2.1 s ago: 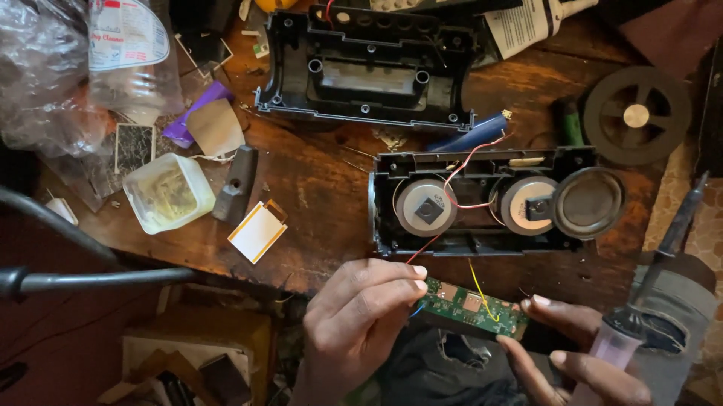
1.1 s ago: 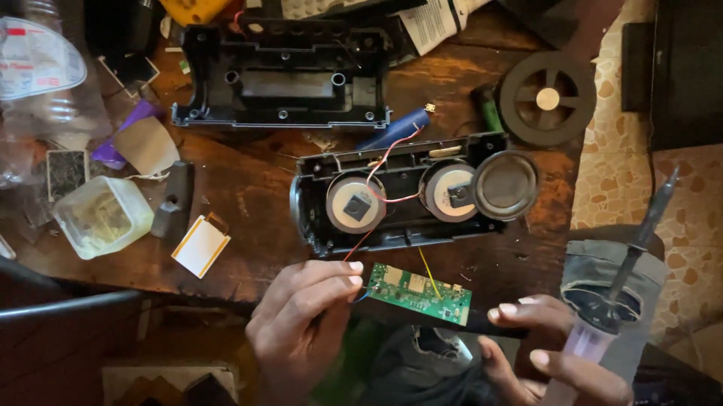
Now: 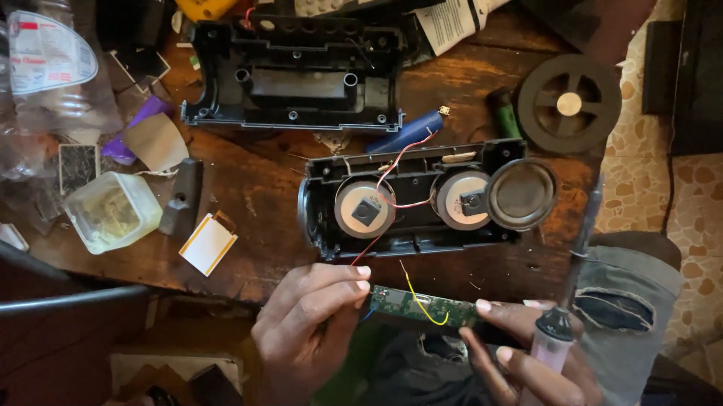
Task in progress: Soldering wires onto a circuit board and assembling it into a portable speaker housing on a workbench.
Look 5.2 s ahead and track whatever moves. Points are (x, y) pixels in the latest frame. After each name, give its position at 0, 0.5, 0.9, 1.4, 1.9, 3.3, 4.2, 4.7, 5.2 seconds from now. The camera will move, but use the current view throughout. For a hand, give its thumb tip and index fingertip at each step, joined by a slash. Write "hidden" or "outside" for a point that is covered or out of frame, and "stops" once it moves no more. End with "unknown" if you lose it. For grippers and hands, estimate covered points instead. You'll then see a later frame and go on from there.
soldering iron with pale purple handle: (557, 324) (546, 317) (541, 314) (540, 312) (540, 312) (542, 319) (548, 321) (545, 321) (541, 315)
left hand: (361, 294)/(364, 288) (353, 295)/(358, 293) (355, 296)/(358, 291) (354, 297)/(358, 289) (355, 292)/(356, 290) (397, 317)/(374, 284) (400, 320)/(386, 301) (400, 320)/(387, 300) (399, 316)/(388, 292)
right hand: (465, 342)/(510, 345) (453, 340)/(504, 355) (454, 338)/(497, 354) (453, 340)/(502, 355) (451, 333)/(500, 353) (451, 339)/(500, 364) stops

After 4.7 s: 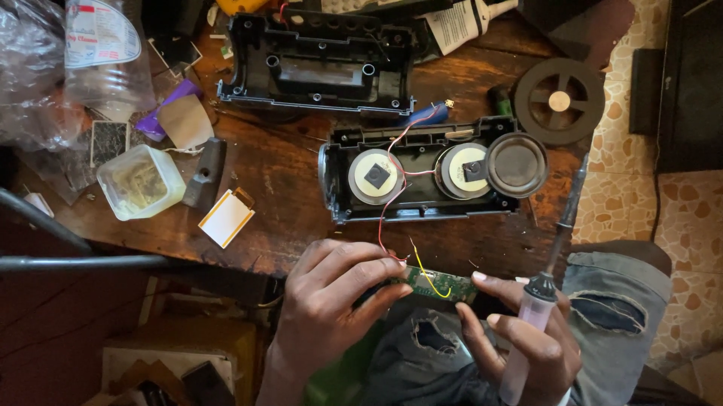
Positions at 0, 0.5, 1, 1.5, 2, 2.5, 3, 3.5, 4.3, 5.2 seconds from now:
green circuit board with wires: (430, 283) (430, 282) (429, 280) (429, 281) (432, 281) (430, 282) (424, 275) (426, 271) (427, 274) (446, 283)
soldering iron with pale purple handle: (541, 288) (538, 283) (535, 279) (537, 279) (553, 290) (568, 311) (557, 302) (572, 319) (583, 322) (583, 308)
left hand: (411, 285)/(400, 266) (410, 282)/(401, 260) (410, 287)/(401, 259) (411, 289)/(400, 257) (412, 298)/(400, 257) (388, 275)/(386, 276) (383, 267)/(382, 270) (385, 264)/(387, 266) (394, 275)/(387, 276) (411, 290)/(404, 293)
right hand: (456, 308)/(504, 327) (455, 307)/(503, 322) (451, 310)/(502, 321) (455, 310)/(504, 323) (466, 320)/(514, 330) (481, 324)/(526, 348) (476, 318)/(517, 341) (495, 328)/(529, 352) (503, 331)/(538, 353) (487, 319)/(537, 342)

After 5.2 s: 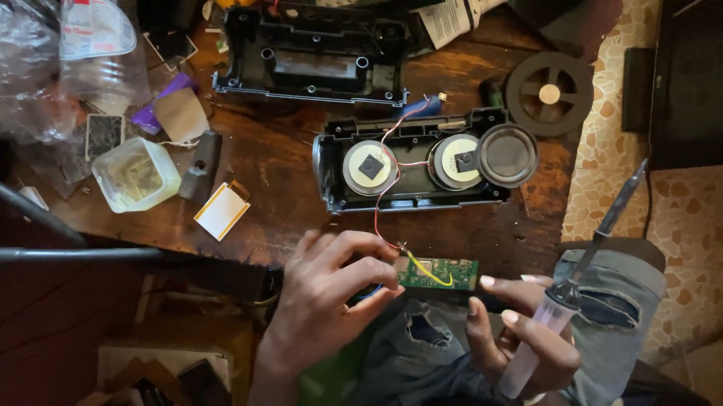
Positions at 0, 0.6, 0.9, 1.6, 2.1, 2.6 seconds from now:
soldering iron with pale purple handle: (564, 295) (547, 280) (561, 284) (554, 281) (563, 297) (543, 282)
left hand: (399, 281)/(391, 283) (396, 280)/(392, 287) (399, 270)/(384, 283) (399, 269)/(382, 271) (400, 265)/(383, 266) (410, 296)/(390, 259)
right hand: (473, 309)/(520, 329) (459, 301)/(507, 313) (450, 310)/(517, 317) (452, 307)/(513, 309) (465, 308)/(490, 309) (457, 306)/(508, 318)

